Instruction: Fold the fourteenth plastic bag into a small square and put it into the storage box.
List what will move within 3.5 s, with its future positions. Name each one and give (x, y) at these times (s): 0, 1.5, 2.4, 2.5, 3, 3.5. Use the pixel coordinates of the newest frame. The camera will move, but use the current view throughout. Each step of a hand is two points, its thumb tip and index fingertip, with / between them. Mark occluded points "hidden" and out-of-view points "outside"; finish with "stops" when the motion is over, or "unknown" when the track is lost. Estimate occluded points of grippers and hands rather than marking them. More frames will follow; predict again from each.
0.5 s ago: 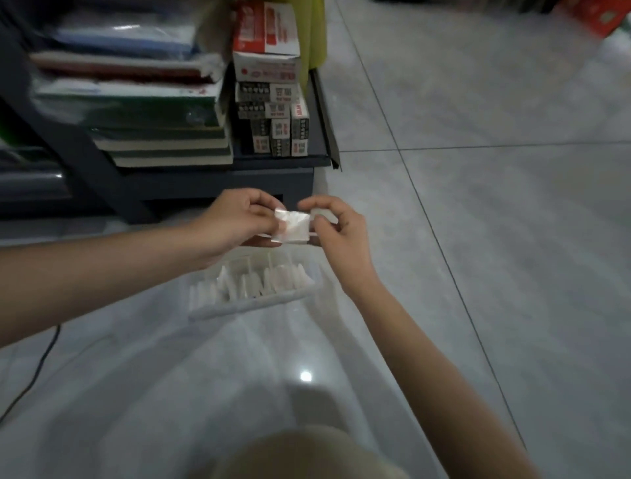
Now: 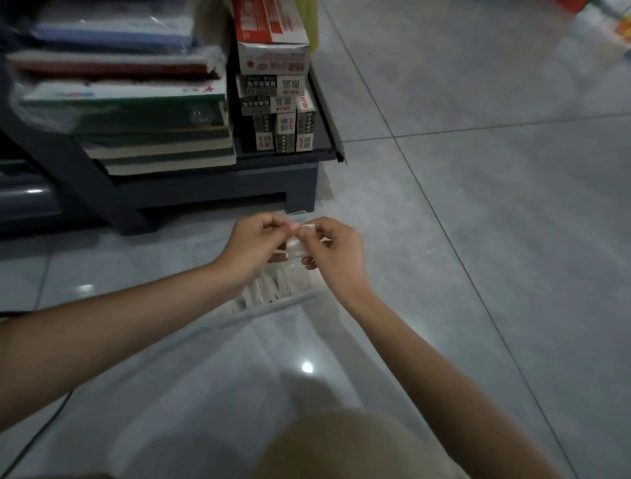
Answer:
clear storage box with yellow handle: (264, 283) (264, 283) (280, 297) (275, 292) (264, 283) (222, 242)
left hand: (293, 220)/(299, 225) (303, 299)/(308, 274) (289, 309)/(290, 242) (290, 320)/(291, 265) (252, 303)/(289, 276) (201, 257)/(223, 228)
right hand: (304, 226)/(301, 235) (326, 263)/(318, 269) (349, 268)/(340, 250) (357, 296)/(335, 271) (330, 306)/(329, 297) (280, 241)/(259, 231)

